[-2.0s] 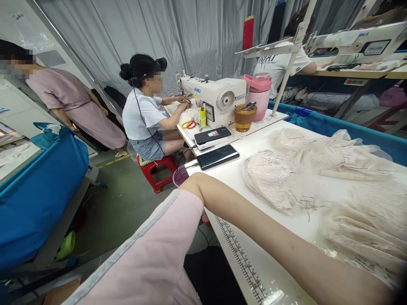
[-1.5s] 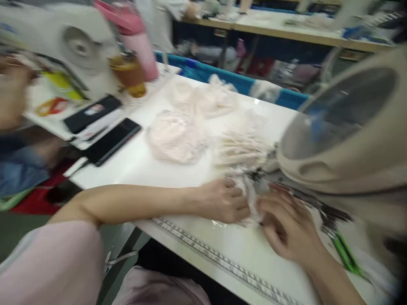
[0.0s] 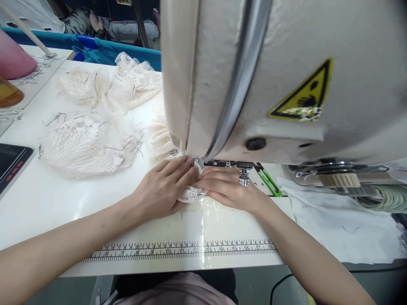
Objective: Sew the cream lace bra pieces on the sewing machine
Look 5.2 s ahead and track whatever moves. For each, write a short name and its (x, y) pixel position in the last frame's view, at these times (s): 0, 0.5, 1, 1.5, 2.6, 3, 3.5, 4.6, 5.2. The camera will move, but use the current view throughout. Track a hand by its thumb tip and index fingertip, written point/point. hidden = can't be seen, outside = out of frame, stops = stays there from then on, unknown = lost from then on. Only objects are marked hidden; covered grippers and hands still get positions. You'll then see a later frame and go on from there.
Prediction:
cream pleated lace bra piece: (169, 151) (167, 150) (167, 148) (170, 145) (167, 145) (166, 143) (168, 141) (169, 138) (167, 134)
left hand: (191, 193)/(198, 170) (192, 190)/(195, 168) (190, 188)/(199, 166) (189, 190)/(195, 183) (182, 180)/(191, 165) (185, 183)/(195, 167) (188, 181)/(196, 165) (180, 176)/(189, 168) (182, 178)/(189, 165)
right hand: (204, 188)/(197, 186) (205, 186)/(198, 186) (209, 180)/(199, 176) (207, 182)/(198, 180) (203, 176)/(192, 178) (204, 175)/(194, 171) (205, 169)/(198, 167) (197, 178)/(192, 181) (201, 175)/(192, 177)

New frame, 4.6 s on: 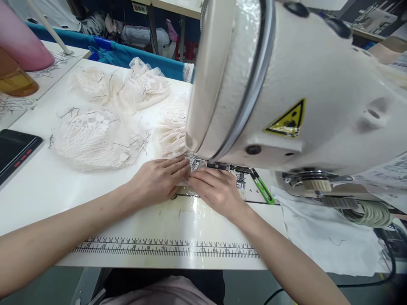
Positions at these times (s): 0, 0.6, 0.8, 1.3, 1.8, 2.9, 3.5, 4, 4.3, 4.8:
left hand: (181, 176)/(190, 169) (183, 178)/(190, 167) (184, 179)/(191, 167) (190, 181)/(195, 169) (189, 184)/(199, 174) (185, 179)/(197, 171) (186, 178)/(195, 169) (188, 177)/(195, 167) stops
right hand: (197, 179)/(192, 182) (201, 177)/(192, 178) (202, 177)/(194, 178) (206, 173)/(202, 172) (206, 172)/(201, 168) (200, 179)/(192, 181) (202, 177)/(194, 179) (206, 175)/(194, 176) (205, 175)/(194, 173) (206, 170)/(196, 166)

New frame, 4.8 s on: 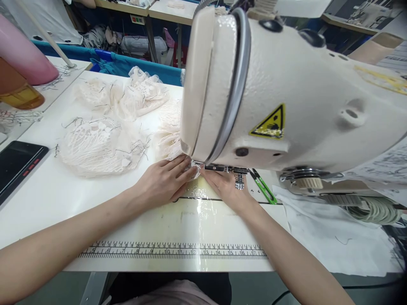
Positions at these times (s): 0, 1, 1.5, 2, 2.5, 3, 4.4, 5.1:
cream pleated lace bra piece: (170, 140) (170, 138) (171, 137) (165, 139) (169, 119) (167, 109) stops
cream pleated lace bra piece: (100, 147) (100, 147) (100, 147) (100, 147) (100, 147) (96, 141) (168, 160) (168, 154)
left hand: (190, 179)/(196, 169) (188, 178)/(192, 169) (189, 178)/(191, 168) (188, 176)/(191, 166) (170, 139)/(176, 134) (134, 150)/(126, 162) (194, 184)/(199, 170) (190, 185)/(197, 172)
right hand: (206, 172)/(196, 169) (196, 185)/(194, 170) (195, 183)/(196, 168) (208, 174)/(204, 167) (208, 171)/(206, 171) (208, 170)/(207, 171) (207, 179)/(196, 171) (211, 179)/(197, 175)

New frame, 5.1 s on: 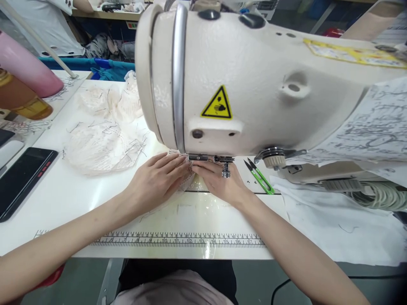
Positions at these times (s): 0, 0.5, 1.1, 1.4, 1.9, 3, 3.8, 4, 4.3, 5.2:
cream pleated lace bra piece: (162, 151) (169, 167) (170, 153) (171, 149) (168, 150) (166, 147) (170, 146) (170, 146) (171, 143) (171, 142)
left hand: (183, 178)/(190, 165) (146, 195)/(154, 190) (168, 168)/(172, 179) (174, 173)/(188, 168) (175, 177)/(190, 167) (183, 176)/(191, 163) (172, 174)/(187, 168) (174, 176)/(186, 167) (177, 178)/(185, 166) (183, 177)/(187, 166)
right hand: (205, 172)/(192, 169) (197, 179)/(187, 181) (197, 178)/(188, 175) (195, 177)/(186, 181) (193, 178)/(183, 181) (200, 170)/(195, 172) (197, 172)/(188, 173) (196, 172)/(189, 174) (195, 172)/(190, 172) (200, 173)/(190, 168)

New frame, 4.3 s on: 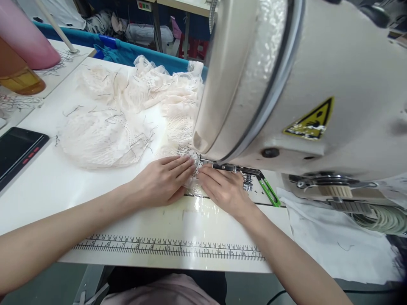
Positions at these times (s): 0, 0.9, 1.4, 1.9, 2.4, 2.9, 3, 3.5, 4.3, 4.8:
left hand: (187, 182)/(196, 169) (193, 182)/(197, 169) (193, 179)/(196, 166) (192, 178)/(196, 177) (188, 174)/(192, 170) (191, 180)/(185, 186) (191, 183)/(185, 190) (189, 187)/(185, 193) stops
right hand: (205, 177)/(200, 176) (210, 178)/(199, 171) (211, 174)/(199, 166) (211, 173)/(203, 169) (204, 178)/(202, 178) (194, 189)/(195, 178) (194, 190)/(195, 182) (196, 191)/(197, 191) (195, 191)/(196, 197) (192, 196)/(194, 192)

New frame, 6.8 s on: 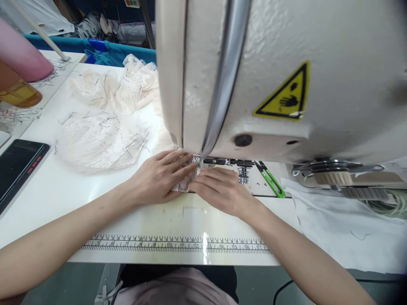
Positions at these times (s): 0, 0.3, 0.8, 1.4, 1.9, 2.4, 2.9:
cream pleated lace bra piece: (169, 146) (170, 145) (170, 144) (170, 140) (170, 137) (168, 134) (170, 133)
left hand: (186, 184)/(196, 165) (184, 184)/(196, 165) (186, 184)/(198, 165) (186, 176)/(189, 175) (182, 171)/(188, 170) (183, 171)/(190, 165) (186, 173)/(195, 164)
right hand: (200, 182)/(193, 187) (203, 179)/(197, 184) (209, 174)/(201, 176) (204, 177)/(195, 180) (207, 173)/(195, 176) (204, 171)/(195, 172) (203, 166)/(202, 168)

